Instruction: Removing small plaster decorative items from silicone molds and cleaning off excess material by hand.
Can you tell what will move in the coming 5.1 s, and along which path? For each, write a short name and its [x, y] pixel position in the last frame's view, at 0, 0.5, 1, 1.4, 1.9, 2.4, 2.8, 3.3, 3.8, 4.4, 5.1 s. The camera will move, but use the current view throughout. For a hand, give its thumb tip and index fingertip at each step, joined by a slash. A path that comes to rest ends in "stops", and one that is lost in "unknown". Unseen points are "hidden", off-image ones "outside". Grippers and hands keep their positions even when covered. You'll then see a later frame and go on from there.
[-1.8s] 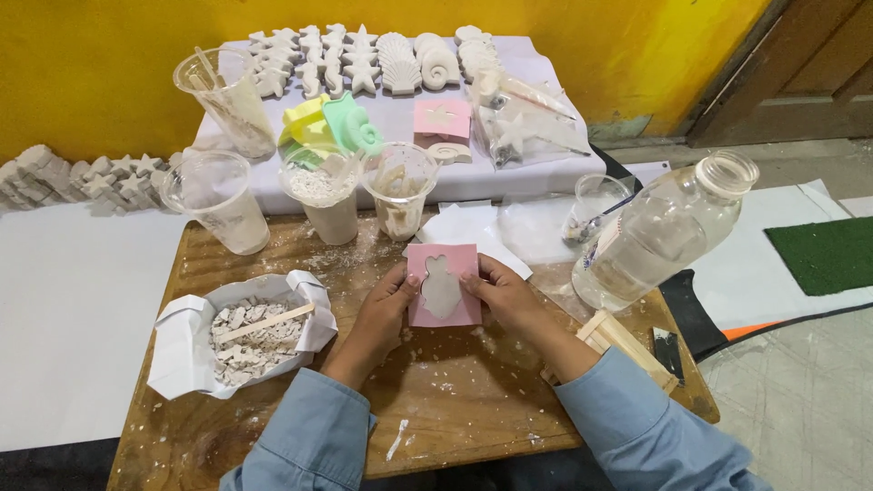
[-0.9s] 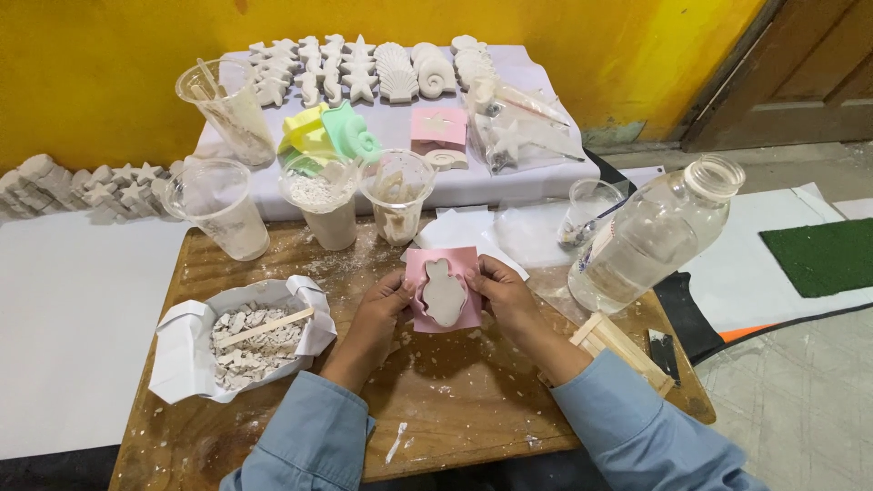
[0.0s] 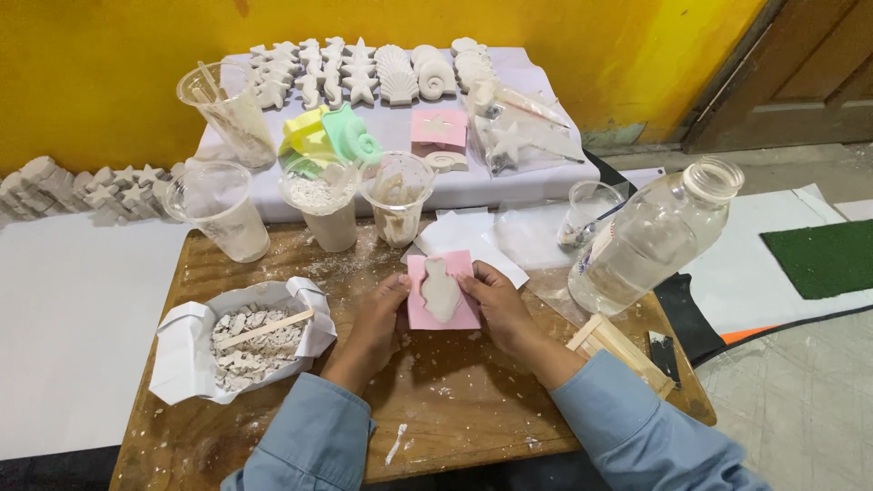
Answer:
pink silicone fish mold: [442, 291] [441, 291] [442, 292] [439, 291] [446, 289] [463, 277] [461, 278] [464, 275] [454, 259] stops
white plaster fish: [439, 291] [437, 292] [439, 294] [437, 293] [440, 289] [449, 281] [446, 282] [437, 285] [425, 272] stops
left hand: [409, 282]/[420, 287] [417, 280]/[433, 296] [418, 276]/[427, 291] [417, 274]/[425, 284] [423, 282]/[431, 279] [436, 262]/[448, 262] [429, 267]/[441, 265] [428, 264]/[451, 264] [406, 255]/[430, 254] [398, 255]/[421, 249] [401, 254]/[423, 246]
right hand: [458, 276]/[458, 285] [461, 276]/[451, 278] [469, 276]/[459, 273] [461, 277]/[452, 269] [464, 272]/[456, 270] [481, 265]/[473, 264] [479, 264]/[469, 265] [476, 264]/[467, 277] [444, 289]/[461, 278] [461, 283]/[466, 285] [459, 283]/[473, 280]

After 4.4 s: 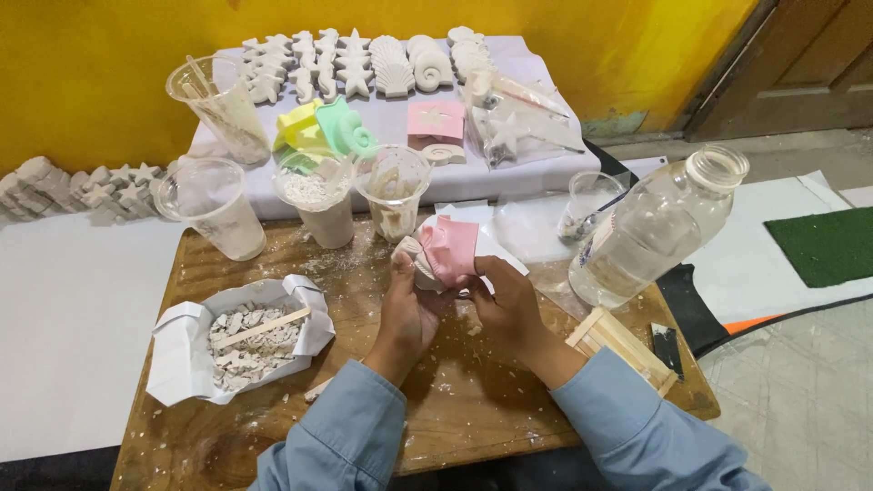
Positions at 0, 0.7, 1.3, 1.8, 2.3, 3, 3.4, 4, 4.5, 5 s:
pink silicone fish mold: [450, 251] [456, 250] [479, 242] [488, 247] [479, 247] [484, 255] [480, 269] [482, 280] [527, 188] [390, 74]
white plaster fish: [417, 265] [420, 266] [426, 269] [425, 275] [421, 274] [427, 279] [428, 280] [429, 279] [423, 272] [448, 288]
left hand: [398, 252]/[420, 245] [400, 250]/[422, 241] [396, 255]/[424, 239] [394, 255]/[427, 240] [391, 256]/[426, 239] [402, 263]/[434, 247] [404, 262]/[437, 248] [401, 259]/[437, 245] [399, 253]/[424, 236] [426, 264]/[451, 257]
right hand: [461, 279]/[467, 281] [460, 279]/[474, 276] [496, 255]/[491, 259] [511, 248]/[506, 240] [506, 253]/[498, 243] [485, 257]/[497, 242] [474, 259]/[483, 250] [470, 268]/[482, 249] [555, 172]/[551, 166] [376, 33]/[386, 37]

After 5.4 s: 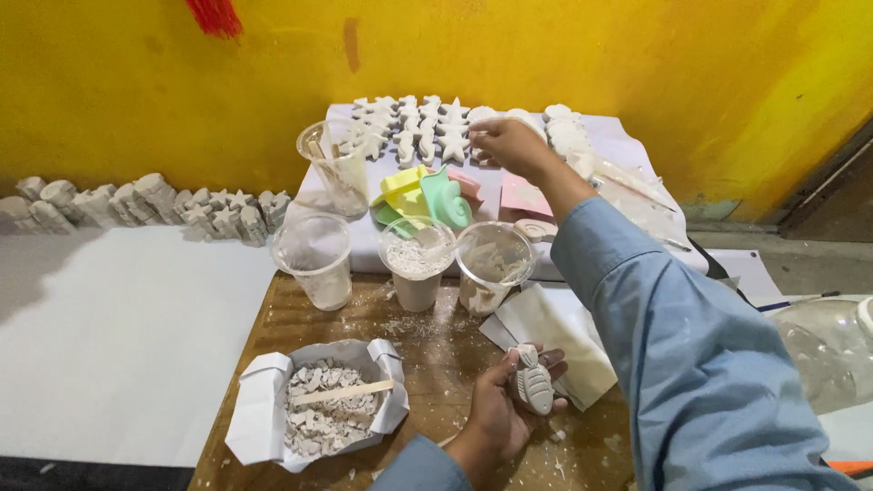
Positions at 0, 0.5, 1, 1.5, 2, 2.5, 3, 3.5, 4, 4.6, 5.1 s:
white plaster fish: [533, 381] [551, 434] outside [482, 448] [503, 355] [492, 353] [515, 365] [527, 378] [544, 357] [501, 335] [507, 362]
white paper tray of plaster scraps: [322, 405] [322, 405] [349, 402] [517, 420] [518, 433] stops
wooden popsicle stick: [341, 393] [341, 393] [341, 393] [341, 393] [494, 412] [517, 394] [608, 349] [571, 362] [603, 357] [576, 345] [547, 362]
left hand: [514, 351]/[539, 347] [554, 410]/[564, 411] outside [455, 399]/[506, 399] [484, 325]/[526, 320] [477, 346]/[510, 309] [538, 392]/[514, 302] [545, 410]/[545, 312] [558, 402]/[519, 339] [469, 335]/[485, 313] [476, 347]/[509, 347]
right hand: [469, 137]/[465, 133] [413, 320]/[386, 328] [403, 373]/[434, 392] [567, 392]/[575, 400] [526, 438]/[512, 433] [550, 417]/[529, 395] [580, 360]/[577, 335] [539, 388]/[538, 352] [570, 362]/[563, 341] [597, 355]/[578, 352] [574, 378]/[565, 364]

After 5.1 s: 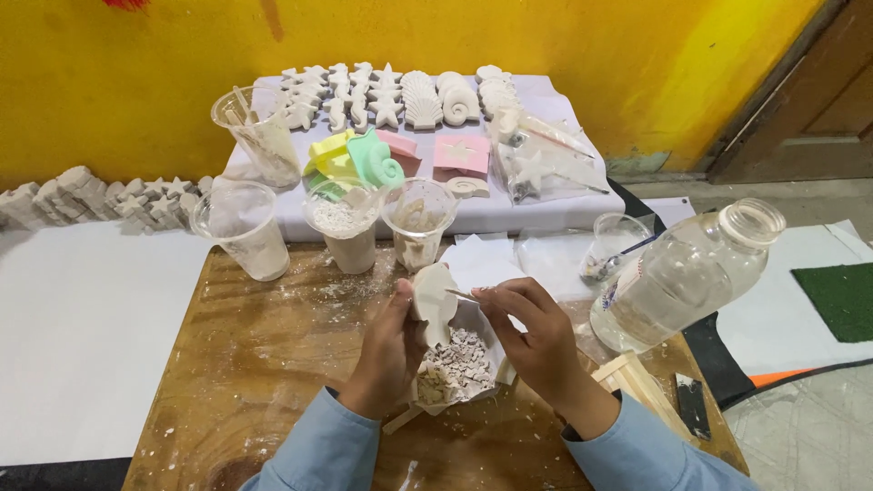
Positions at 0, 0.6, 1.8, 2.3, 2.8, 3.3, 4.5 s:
wooden popsicle stick: [471, 297] [450, 316] [444, 324] [437, 329] [434, 336] stops
left hand: [401, 291]/[436, 289] [398, 282]/[454, 280] [396, 286]/[446, 274] [395, 286]/[443, 274] [392, 286]/[441, 273] [390, 287]/[439, 274] [391, 286]/[441, 282]
right hand: [485, 304]/[474, 290] [470, 326]/[462, 313] [465, 336]/[455, 320] [460, 342]/[450, 327] [454, 349]/[445, 335] stops

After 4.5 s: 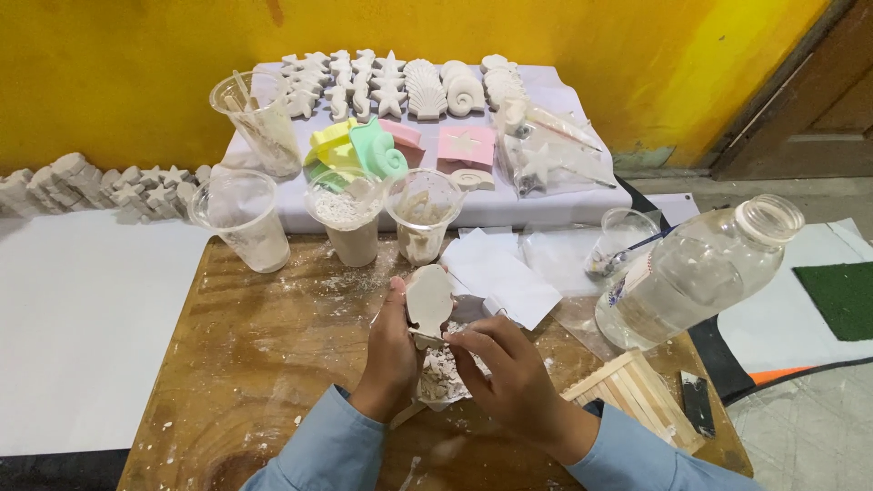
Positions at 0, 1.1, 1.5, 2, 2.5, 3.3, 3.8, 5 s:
white plaster fish: [428, 303] [428, 304] [429, 307] [440, 314] [440, 316] [448, 323] [447, 321] [442, 315]
wooden popsicle stick: [436, 336] [443, 326] [451, 318] [468, 297] [466, 302] [472, 290] [471, 287] [442, 334]
left hand: [394, 280]/[444, 277] [392, 281]/[444, 283] [401, 279]/[448, 273] [417, 282]/[463, 299] [414, 282]/[467, 295] [424, 287]/[463, 292] [422, 295]/[446, 280] [417, 282]/[464, 285]
right hand: [457, 346]/[452, 337] [461, 338]/[456, 325] [471, 324]/[467, 313] [487, 304]/[484, 296] [487, 307]/[484, 298] [490, 304]/[487, 293] [494, 301]/[488, 289] [464, 341]/[459, 330]

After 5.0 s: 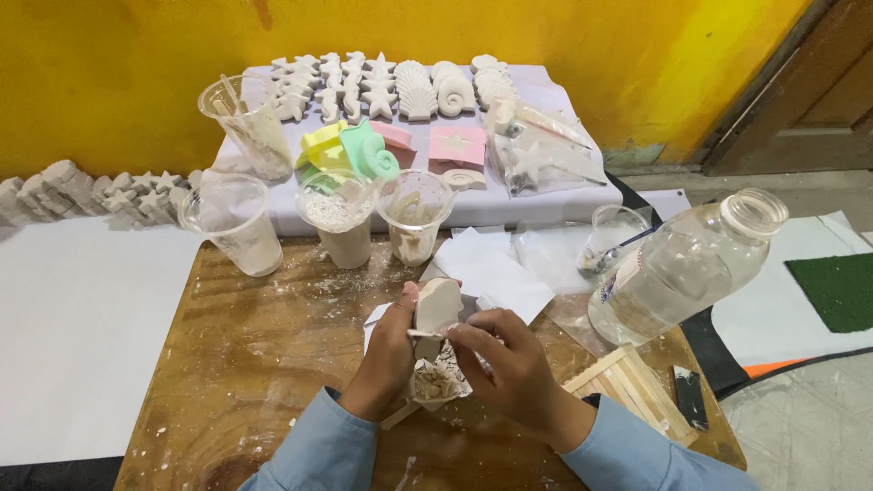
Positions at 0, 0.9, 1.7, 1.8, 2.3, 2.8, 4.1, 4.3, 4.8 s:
white plaster fish: [435, 315] [430, 308] [428, 308] [428, 306] [427, 308] [423, 306] [451, 303] stops
wooden popsicle stick: [435, 334] [431, 344] [431, 347] [431, 346] [433, 343] [437, 355] [471, 299] [463, 310] [465, 309]
left hand: [409, 282]/[457, 285] [403, 278]/[449, 294] [401, 278]/[452, 286] [400, 277]/[452, 283] [400, 277]/[447, 289] [395, 275]/[444, 277] [438, 313]/[448, 272] stops
right hand: [457, 340]/[452, 329] [452, 348]/[449, 343] [454, 346]/[448, 342] [451, 347]/[448, 344] [452, 346]/[448, 344] [460, 348]/[456, 351] [487, 311]/[484, 300] [478, 319]/[475, 309] [479, 318]/[479, 308]

